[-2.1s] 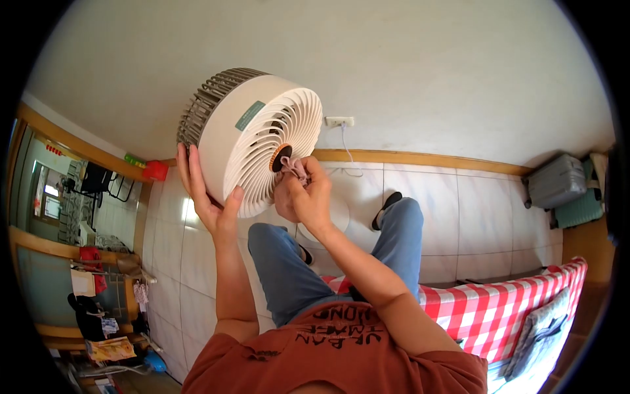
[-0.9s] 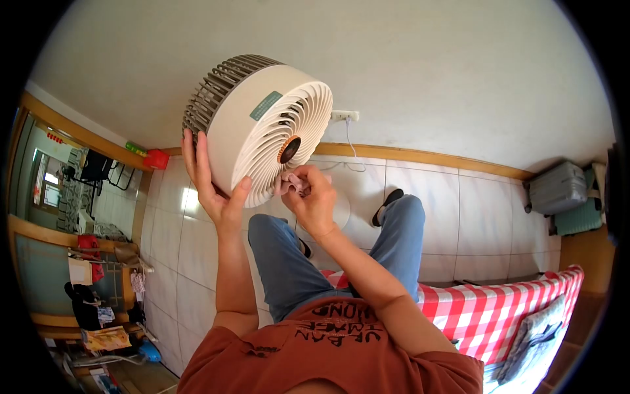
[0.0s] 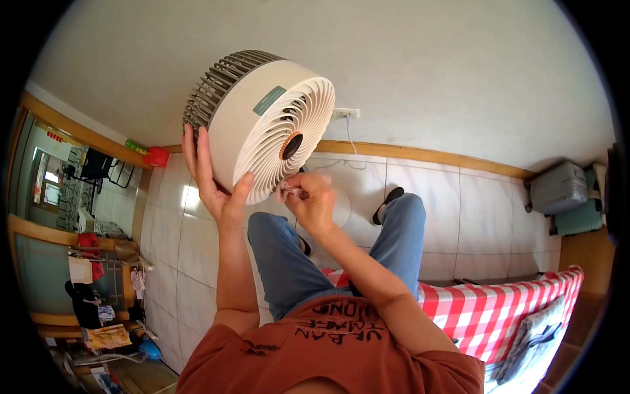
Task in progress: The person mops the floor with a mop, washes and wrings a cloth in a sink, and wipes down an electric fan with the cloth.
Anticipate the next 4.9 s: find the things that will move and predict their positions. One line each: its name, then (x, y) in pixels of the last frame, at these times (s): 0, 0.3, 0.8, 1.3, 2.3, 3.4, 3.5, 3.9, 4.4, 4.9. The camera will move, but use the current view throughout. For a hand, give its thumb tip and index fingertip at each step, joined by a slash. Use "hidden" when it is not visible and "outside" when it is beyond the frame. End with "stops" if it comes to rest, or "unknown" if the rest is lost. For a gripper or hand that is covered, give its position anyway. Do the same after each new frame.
pink cloth: (288, 192) (296, 188) (291, 195) (286, 199) (272, 213) (262, 224) (270, 206) (261, 218) (267, 221) (325, 172)
right hand: (296, 189)/(293, 183) (298, 185)/(296, 178) (292, 188)/(290, 182) (289, 192)/(288, 187) (268, 195)/(272, 191) (256, 197)/(263, 194) (268, 176)/(275, 174) (255, 192)/(260, 185) (266, 215)/(267, 212) (347, 152)/(342, 149)

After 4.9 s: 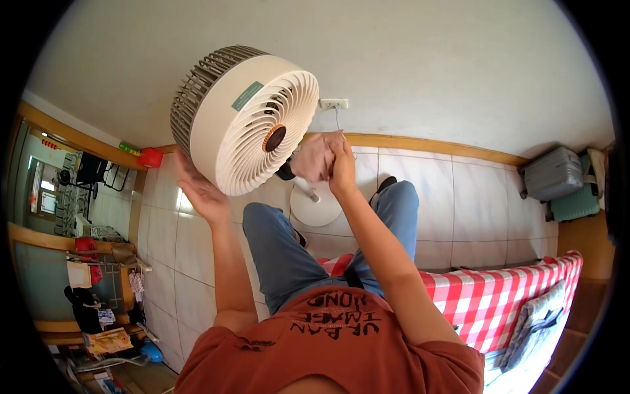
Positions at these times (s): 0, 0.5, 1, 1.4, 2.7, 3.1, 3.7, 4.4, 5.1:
pink cloth: (313, 158) (289, 173) (286, 202) (222, 217) (220, 145) (253, 175) (254, 171) (278, 178) (318, 214)
white pedestal fan: (246, 120) (246, 120) (246, 120) (246, 120) (239, 131) (244, 129) (229, 138) (229, 135) (251, 146)
left hand: (184, 180)/(182, 151) (228, 173)/(235, 159) (273, 199)/(282, 187) (192, 214)/(194, 200) (229, 152)/(217, 141) (260, 177)/(248, 168) (258, 173)/(253, 164) (287, 179)/(274, 174) (293, 196)/(317, 189)
right hand: (335, 138)/(329, 135) (297, 158)/(290, 152) (286, 202)/(283, 184) (259, 162)/(253, 144) (203, 100)/(231, 53) (216, 92)/(242, 51) (201, 100)/(221, 63) (197, 101)/(214, 63) (316, 208)/(311, 187)

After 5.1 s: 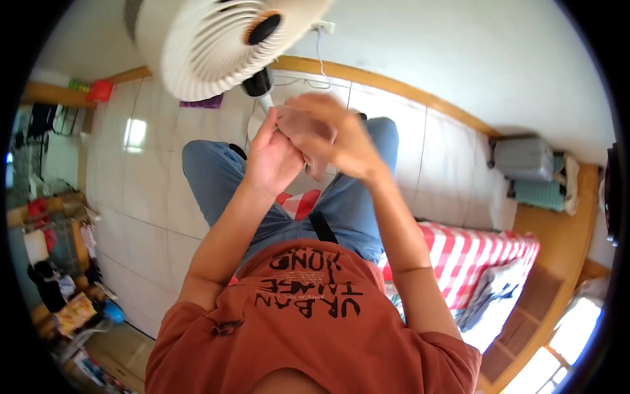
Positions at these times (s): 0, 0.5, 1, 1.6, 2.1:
pink cloth: (306, 136) (302, 81) (306, 81) (303, 73) (282, 69)
white pedestal fan: (224, 39) (188, 25) (180, 41) (183, 39) (159, 46)
left hand: (273, 109)/(305, 104) (247, 89)/(228, 69) (246, 81)/(234, 65) (249, 80)/(235, 67) (266, 72)/(261, 54)
right hand: (308, 126)/(303, 98) (310, 57)/(302, 44) (268, 67)/(262, 49) (258, 80)/(250, 64) (277, 74)/(283, 44)

